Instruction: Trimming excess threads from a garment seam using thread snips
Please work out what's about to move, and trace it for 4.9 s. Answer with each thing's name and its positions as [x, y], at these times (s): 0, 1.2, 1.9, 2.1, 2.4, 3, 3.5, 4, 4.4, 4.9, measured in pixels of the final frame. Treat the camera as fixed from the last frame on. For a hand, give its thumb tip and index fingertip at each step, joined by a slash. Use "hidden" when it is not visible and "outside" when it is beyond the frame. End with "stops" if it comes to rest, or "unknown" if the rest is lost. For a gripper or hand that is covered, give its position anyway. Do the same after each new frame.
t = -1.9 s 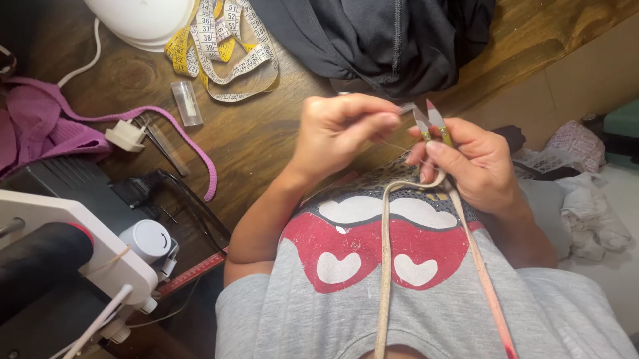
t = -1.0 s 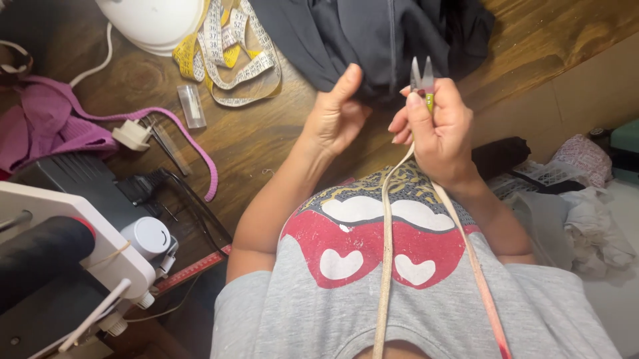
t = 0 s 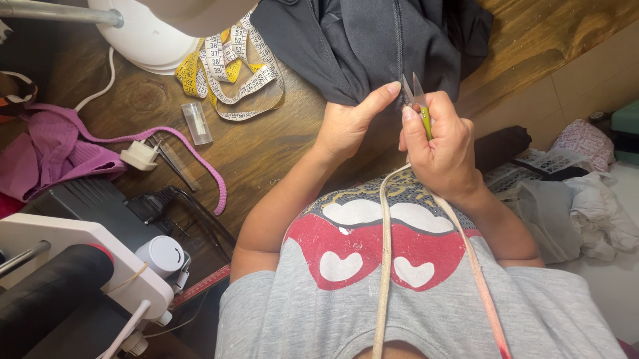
yellow-green thread snips: [419, 106] [418, 100] [417, 104] [416, 105] [421, 103] [419, 101] [414, 103] [407, 93] [407, 94] [419, 96]
left hand: [391, 80]/[393, 58] [395, 74]/[398, 55] [391, 68]/[395, 49] [389, 68]/[394, 49] [392, 70]/[396, 51] [392, 73]/[395, 58] [391, 67]/[382, 40] [390, 65]/[375, 38] [393, 67]/[382, 44] [392, 65]/[393, 46]
right hand: [412, 106]/[409, 116] [442, 90]/[397, 109] [426, 87]/[404, 117] [427, 89]/[402, 116] [432, 85]/[405, 116] [423, 82]/[408, 117] [421, 83]/[403, 119] [417, 73]/[397, 108] [412, 75]/[399, 110] [425, 77]/[407, 113]

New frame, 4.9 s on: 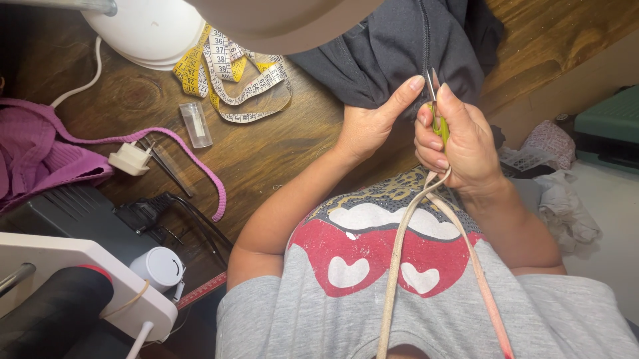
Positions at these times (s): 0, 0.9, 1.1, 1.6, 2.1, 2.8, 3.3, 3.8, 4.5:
yellow-green thread snips: [436, 106] [439, 103] [473, 112] [428, 104] [430, 106] [430, 101] [434, 98] [430, 97] [449, 108]
dark gray garment: [407, 54] [408, 54] [407, 52] [410, 43] [411, 44] [410, 43] [412, 44] [413, 47] [417, 45]
left hand: [412, 73]/[413, 53] [413, 82]/[418, 65] [417, 84]/[405, 49] [412, 60]/[406, 52] [414, 63]/[406, 67] [417, 70]/[417, 59] [416, 70]/[416, 60] [419, 72]/[418, 61] [417, 51]/[403, 25]
right hand: [444, 87]/[423, 122] [442, 83]/[427, 123] [493, 84]/[450, 124] [444, 87]/[413, 114] [445, 86]/[414, 119] [447, 84]/[412, 114] [446, 77]/[417, 114] [438, 76]/[413, 112] [454, 87]/[433, 109]

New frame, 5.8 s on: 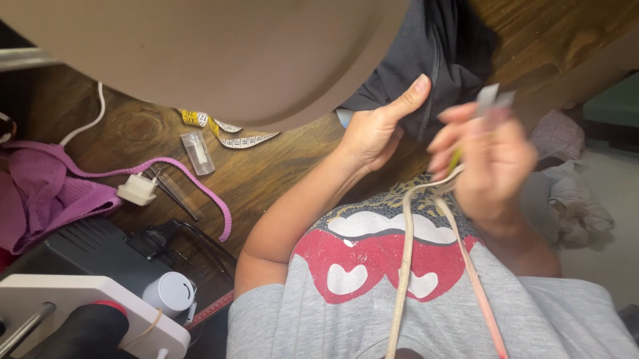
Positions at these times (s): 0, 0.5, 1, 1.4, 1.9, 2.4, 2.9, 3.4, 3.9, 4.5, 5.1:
yellow-green thread snips: [477, 125] [442, 118] [453, 120] [456, 116] [450, 129] [458, 137] [461, 86] [503, 34] [498, 76] [492, 119] [484, 109]
dark gray garment: [424, 65] [417, 59] [417, 59] [416, 60] [412, 62] [409, 61] [402, 52] [405, 73] [419, 63] [402, 74] [401, 78]
left hand: [425, 83]/[428, 65] [424, 81]/[427, 71] [440, 94]/[441, 98] [444, 93]/[444, 93] [445, 102]/[450, 106] [444, 101]/[445, 94] [427, 83]/[407, 51] [420, 129]/[430, 91] [415, 127]/[427, 80] [427, 113]/[414, 70] [424, 113]/[430, 100]
right hand: [476, 118]/[450, 116] [435, 115]/[419, 130] [446, 112]/[433, 144] [455, 114]/[431, 139] [464, 109]/[433, 139] [474, 127]/[435, 148] [428, 88]/[433, 91] [468, 31]/[448, 15] outside [456, 108]/[459, 86] [448, 100]/[449, 110]

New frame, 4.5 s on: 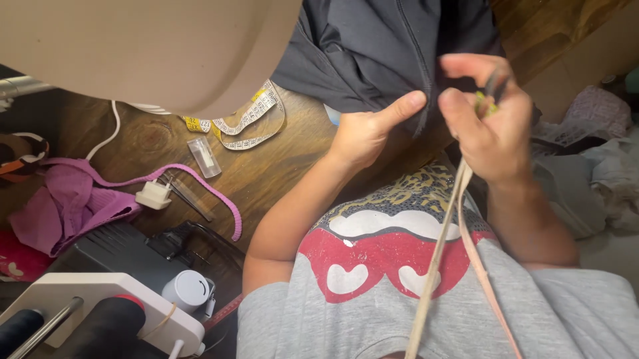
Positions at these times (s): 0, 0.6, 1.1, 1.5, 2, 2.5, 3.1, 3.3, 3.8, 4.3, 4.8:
yellow-green thread snips: [487, 96] [480, 87] [451, 127] [450, 119] [445, 119] [438, 126] [439, 125] [435, 125] [434, 122] [438, 123] [441, 117]
left hand: [418, 97]/[403, 55] [418, 98]/[424, 84] [415, 96]/[413, 69] [423, 94]/[419, 67] [419, 100]/[417, 71] [408, 98]/[404, 76] [408, 94]/[409, 79] [409, 93]/[412, 81] [404, 92]/[412, 86] [409, 93]/[411, 70] [412, 94]/[412, 72]
right hand: [447, 89]/[450, 65] [441, 81]/[444, 92] [437, 136]/[438, 137] [440, 120]/[441, 147] [437, 116]/[442, 143] [451, 109]/[429, 149] [450, 107]/[430, 150] [452, 110]/[425, 151] [448, 111]/[421, 141] [452, 111]/[427, 141] [450, 101]/[431, 142]

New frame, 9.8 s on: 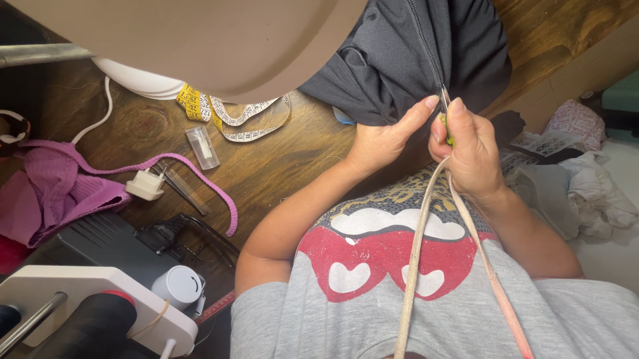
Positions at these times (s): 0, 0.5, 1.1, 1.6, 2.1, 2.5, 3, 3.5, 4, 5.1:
yellow-green thread snips: [445, 115] [449, 118] [448, 116] [445, 112] [448, 116] [445, 112] [450, 118] [445, 113] [448, 113] [497, 95]
left hand: [432, 98]/[433, 76] [428, 97]/[430, 73] [426, 93]/[427, 66] [427, 97]/[432, 74] [427, 95]/[433, 72] [426, 101]/[431, 81] [426, 97]/[431, 77] [431, 102]/[432, 84] [428, 107]/[428, 93] [431, 106]/[424, 74]
right hand: [457, 98]/[434, 138] [461, 101]/[438, 144] [459, 97]/[437, 139] [452, 95]/[438, 138] [459, 97]/[439, 141] [451, 97]/[437, 138] [461, 101]/[441, 146] [454, 97]/[440, 139] [460, 95]/[439, 139] [466, 98]/[468, 84]

